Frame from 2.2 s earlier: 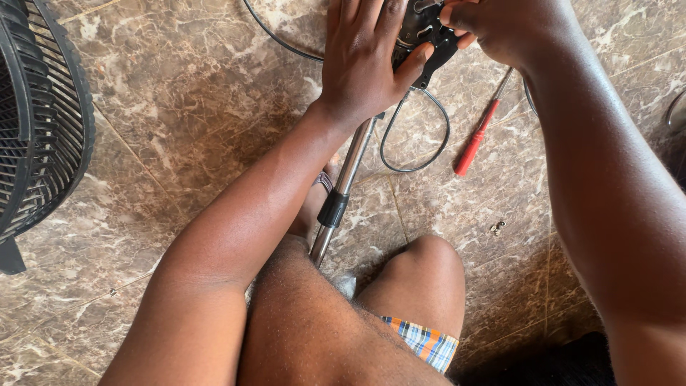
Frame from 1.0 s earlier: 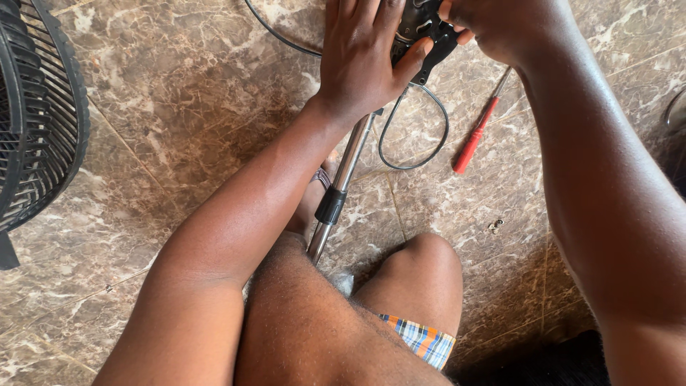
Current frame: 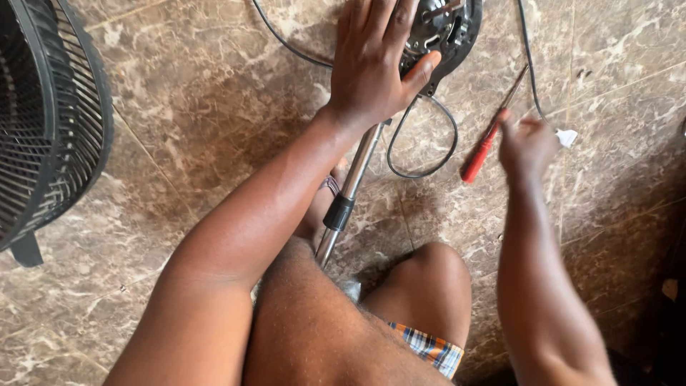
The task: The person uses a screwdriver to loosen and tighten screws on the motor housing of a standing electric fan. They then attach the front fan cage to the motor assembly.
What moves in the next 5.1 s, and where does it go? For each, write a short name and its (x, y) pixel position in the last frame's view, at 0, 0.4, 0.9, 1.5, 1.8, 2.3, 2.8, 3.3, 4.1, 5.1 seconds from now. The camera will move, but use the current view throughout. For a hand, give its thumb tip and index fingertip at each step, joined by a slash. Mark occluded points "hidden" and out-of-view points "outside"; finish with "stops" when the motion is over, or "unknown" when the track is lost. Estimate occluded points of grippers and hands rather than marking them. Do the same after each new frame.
red-handled screwdriver: (493, 129) (558, 124) (571, 116) (619, 84) (615, 81) (601, 79) (594, 78) (593, 81) (587, 77) (563, 54)
left hand: (433, 54)/outside (440, 54)/outside (444, 60)/outside (443, 62)/(425, 0) (443, 62)/(425, 1) (442, 62)/(422, 1) stops
right hand: (498, 117)/(518, 126) (553, 137)/(552, 140) outside (627, 85)/(647, 70) (621, 82)/(637, 68) (612, 82)/(629, 68) (607, 79)/(623, 69) (607, 81)/(622, 72) (606, 75)/(622, 68) (614, 64)/(634, 59)

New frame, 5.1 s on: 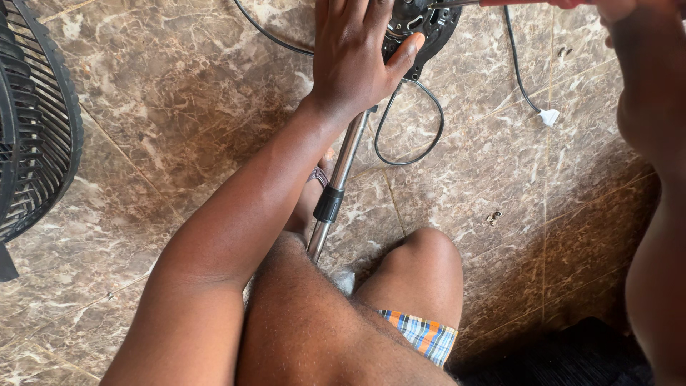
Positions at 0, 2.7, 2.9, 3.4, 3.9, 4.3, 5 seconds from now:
red-handled screwdriver: (552, 2) outside outside outside outside outside outside
left hand: (416, 40)/outside (416, 37)/outside (425, 38)/outside (431, 28)/outside (426, 26)/outside (423, 31)/outside (420, 33)/outside
right hand: (593, 26)/(612, 20) (609, 5)/(629, 11) outside outside outside/(622, 13) outside outside

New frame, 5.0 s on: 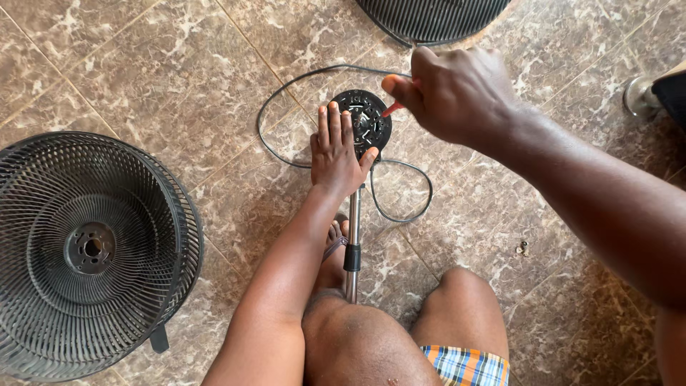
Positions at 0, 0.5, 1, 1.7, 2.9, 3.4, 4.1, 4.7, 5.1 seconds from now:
red-handled screwdriver: (397, 106) (401, 98) (390, 100) (405, 97) (456, 158) (463, 163) (468, 145) stops
small metal screw: hidden hidden hidden hidden hidden hidden (420, 186) (418, 170) (412, 168)
left hand: (374, 149)/(343, 112) (375, 147)/(345, 110) (375, 147)/(344, 108) (373, 147)/(343, 107) (371, 148)/(337, 109) (367, 153)/(342, 113) (435, 185)/(431, 178) (427, 170)/(421, 167) (424, 165)/(419, 162)
right hand: (398, 90)/(427, 90) (396, 89)/(422, 81) (380, 100)/(396, 95) (401, 91)/(418, 86) (437, 181)/(448, 182) (441, 174)/(445, 181) (499, 112)/(505, 105) (509, 112)/(507, 106) (523, 104)/(520, 91)

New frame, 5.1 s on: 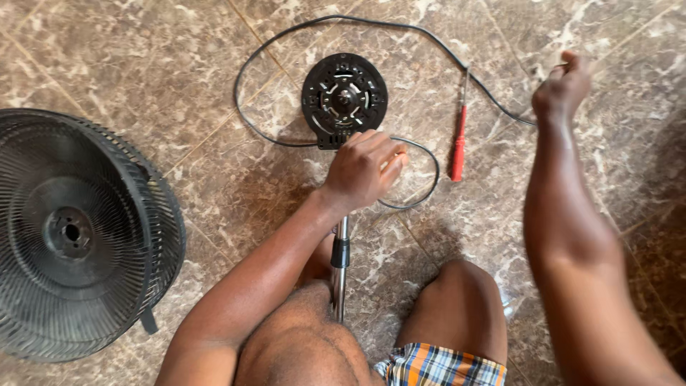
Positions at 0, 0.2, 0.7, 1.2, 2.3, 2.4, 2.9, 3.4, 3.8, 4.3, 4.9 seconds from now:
small metal screw: (388, 162) (388, 161) (387, 159) (387, 157) (393, 145) (393, 144) (399, 157) (392, 144) stops
left hand: (402, 159)/(397, 155) (401, 142)/(401, 133) (374, 137)/(376, 128) (369, 151)/(374, 143) (364, 156)/(369, 147) (353, 143)/(358, 142) (294, 121)/(292, 117) (330, 147)/(330, 145) (335, 156)/(331, 153) (336, 155)/(332, 151) (334, 149)/(331, 152)
right hand: (557, 69)/(557, 51) (481, 100)/(480, 83) (384, 129)/(379, 121) (391, 152)/(399, 136) (391, 148)/(392, 131) (401, 141)/(406, 127) (408, 154)/(417, 138) (398, 140)/(406, 124) (397, 138)/(403, 123) (398, 141)/(402, 125) (402, 140)/(408, 125)

